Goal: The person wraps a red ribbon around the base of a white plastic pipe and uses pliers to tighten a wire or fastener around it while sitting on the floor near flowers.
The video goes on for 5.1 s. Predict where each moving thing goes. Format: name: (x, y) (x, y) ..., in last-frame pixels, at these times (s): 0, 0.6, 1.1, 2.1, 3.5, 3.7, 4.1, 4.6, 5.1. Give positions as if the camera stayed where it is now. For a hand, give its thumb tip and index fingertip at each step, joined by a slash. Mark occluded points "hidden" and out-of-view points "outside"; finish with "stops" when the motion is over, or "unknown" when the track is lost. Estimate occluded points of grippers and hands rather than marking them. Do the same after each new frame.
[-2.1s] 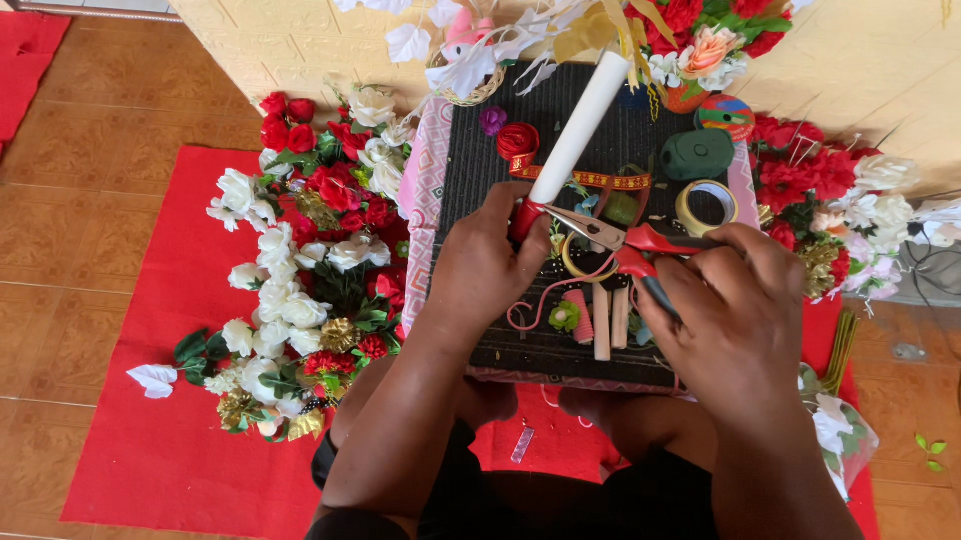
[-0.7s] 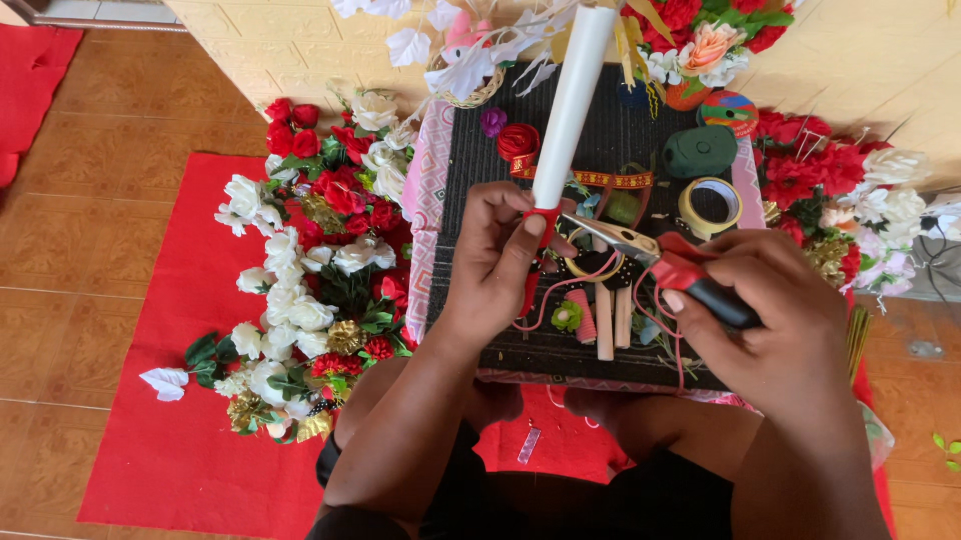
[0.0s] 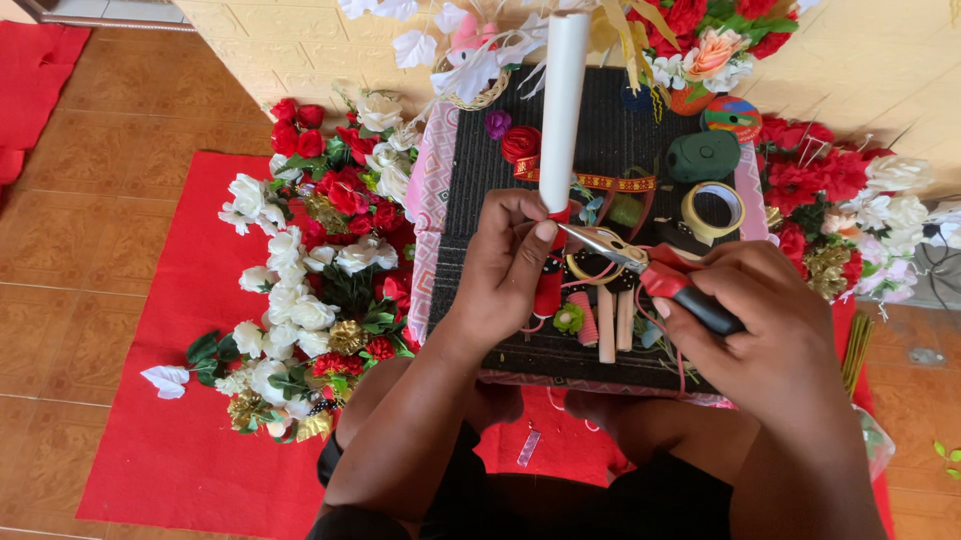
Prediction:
white plastic pipe with red ribbon: (557, 168) (551, 165) (549, 165) (535, 171) (573, 190) (590, 182) (635, 212) (644, 221) (648, 206)
red-handled needle-nose pliers: (656, 273) (655, 269) (646, 265) (639, 264) (665, 239) (684, 217) (700, 264) (687, 269) (701, 261)
left hand: (548, 228)/(540, 220) (549, 230)/(540, 219) (552, 232)/(537, 210) (549, 227)/(537, 216) (542, 226)/(551, 213) (557, 243)/(564, 193) (610, 280)/(612, 216) (623, 288)/(613, 222) (628, 287)/(619, 217)
right hand: (668, 305)/(688, 285) (661, 298)/(694, 298) (669, 306)/(685, 300) (647, 285)/(680, 290) (681, 268)/(662, 258) (698, 266)/(688, 233) (643, 281)/(651, 254) (643, 259)/(647, 249) (656, 255)/(649, 236)

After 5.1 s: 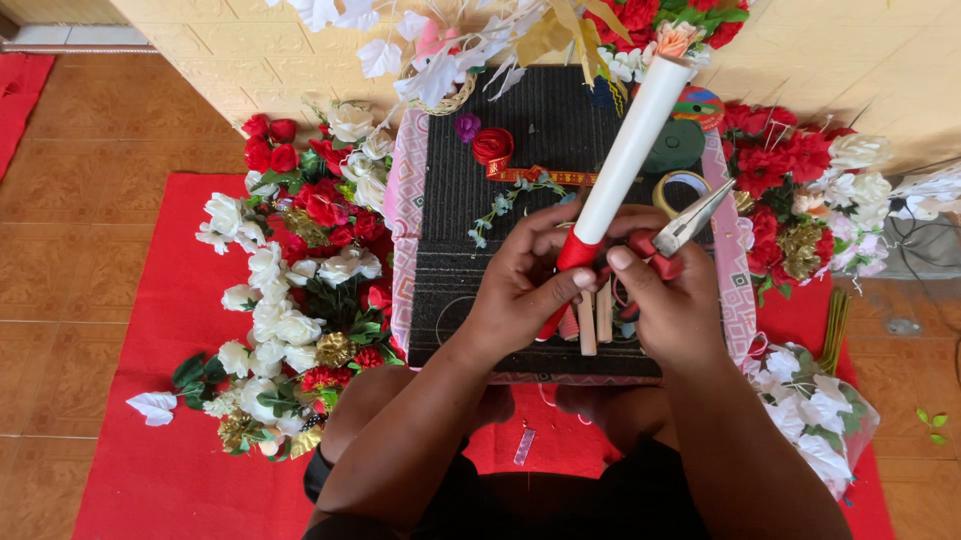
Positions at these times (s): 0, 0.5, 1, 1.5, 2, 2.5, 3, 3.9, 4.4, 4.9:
white plastic pipe with red ribbon: (607, 199) (611, 207) (618, 209) (622, 215) (619, 215) (592, 212) (585, 222) (522, 211) (509, 210) (503, 211)
red-handled needle-nose pliers: (661, 249) (655, 264) (652, 278) (644, 283) (681, 283) (658, 285) (652, 289) (657, 241) (597, 277) (550, 305)
left hand: (593, 280)/(580, 212) (581, 268)/(587, 217) (583, 278)/(587, 230) (593, 287)/(603, 268) (581, 285)/(595, 268) (567, 273)/(586, 232) (550, 264)/(603, 261) (502, 220)/(562, 232) (496, 216)/(533, 210) (485, 209)/(536, 209)
right hand: (617, 247)/(611, 228) (607, 251)/(615, 243) (612, 259)/(620, 256) (609, 267)/(617, 265) (633, 278)/(640, 265) (609, 274)/(608, 264) (613, 282)/(610, 257) (605, 246)/(600, 226) (489, 302)/(490, 303) (490, 313)/(508, 321)

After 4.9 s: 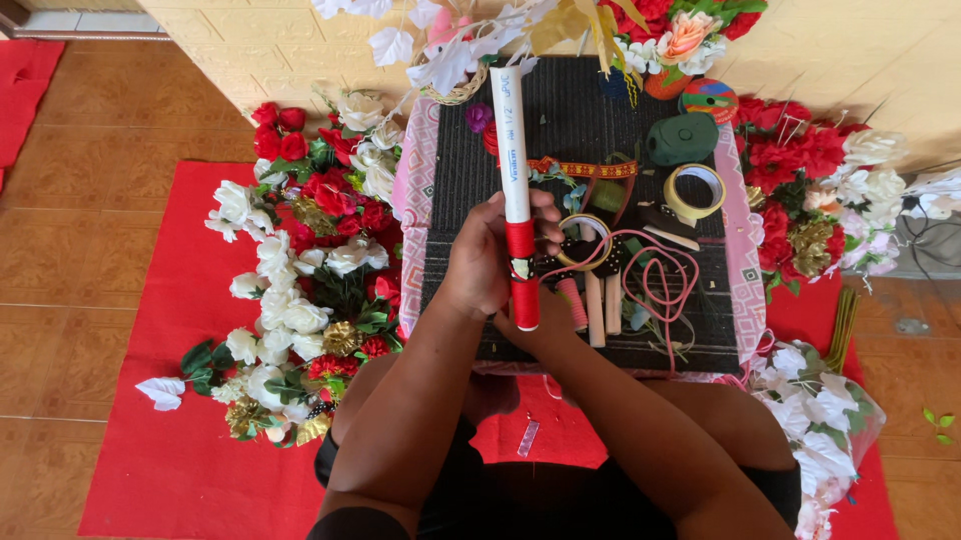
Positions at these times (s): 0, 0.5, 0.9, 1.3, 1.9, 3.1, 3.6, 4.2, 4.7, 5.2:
white plastic pipe with red ribbon: (517, 199) (517, 198) (519, 221) (525, 240) (517, 235) (515, 235) (512, 237) (516, 234) (541, 243) (561, 274)
red-handled needle-nose pliers: (563, 295) (526, 317) stops
pink cord: (659, 276) (659, 276) (672, 301) (675, 313) (665, 298) (705, 306) (698, 352) (700, 325) (662, 318) (720, 321)
left hand: (499, 197)/(550, 198) (503, 193)/(543, 193) (512, 212)/(541, 221) (517, 238)/(543, 236) (514, 233)/(537, 234) (512, 233)/(535, 231) (502, 219)/(545, 221) (507, 226)/(545, 221) (529, 246)/(552, 233) (557, 275)/(570, 260)
right hand: (499, 304)/(517, 311) (569, 262)/(575, 245) (662, 275)/(661, 271) (542, 291)/(540, 289) (552, 269)/(555, 265) (577, 256)/(577, 249) (601, 262)/(598, 252) (604, 281)/(604, 266) (598, 270)/(589, 253) (593, 276)/(587, 265)

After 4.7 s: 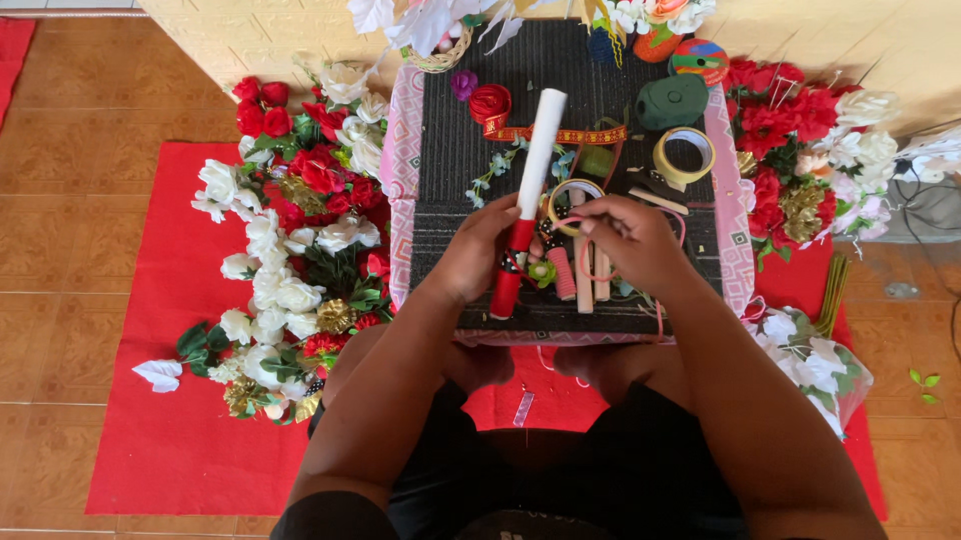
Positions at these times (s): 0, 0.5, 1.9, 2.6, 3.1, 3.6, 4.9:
white plastic pipe with red ribbon: (527, 206) (548, 237) (551, 259) (555, 245) (559, 242) (561, 235) (547, 212)
pink cord: (623, 240) (657, 233) (661, 235) (664, 236) (664, 231) (670, 229) (672, 222)
left hand: (515, 208)/(539, 196) (543, 237)/(558, 224) (554, 264)/(550, 251) (549, 246)/(542, 253) (547, 259)/(549, 271) (544, 245)/(556, 245) (549, 235)/(555, 218)
right hand: (584, 232)/(575, 214) (579, 237)/(573, 226) (569, 262)/(553, 256) (571, 251)/(563, 246) (572, 245)/(563, 239) (578, 238)/(571, 232) (583, 230)/(574, 225)

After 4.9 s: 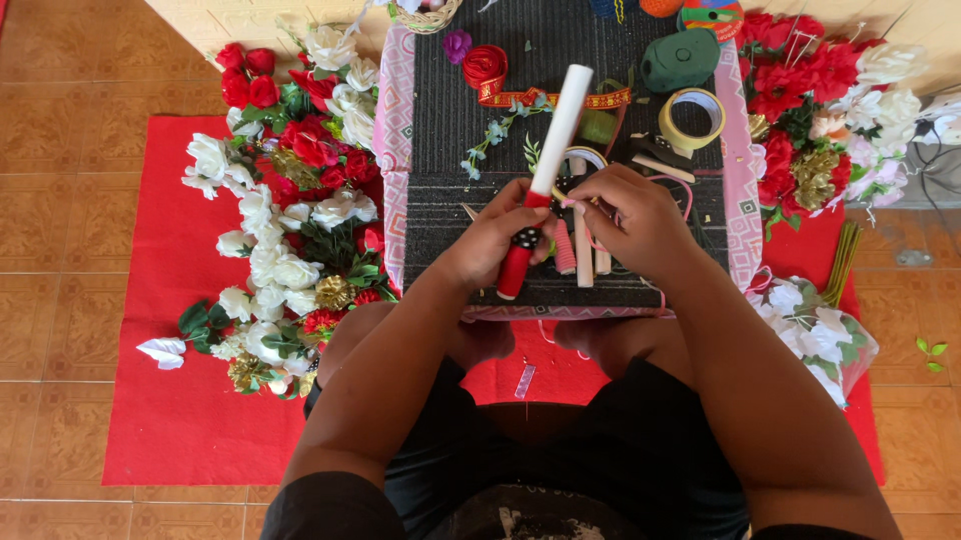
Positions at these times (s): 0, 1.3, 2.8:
white plastic pipe with red ribbon: (544, 183) (567, 206) (569, 213)
left hand: (546, 208)/(552, 189) (560, 231)/(569, 215) (554, 230)/(557, 223)
right hand: (581, 201)/(571, 196) (576, 208)/(561, 211) (584, 221)/(571, 190)

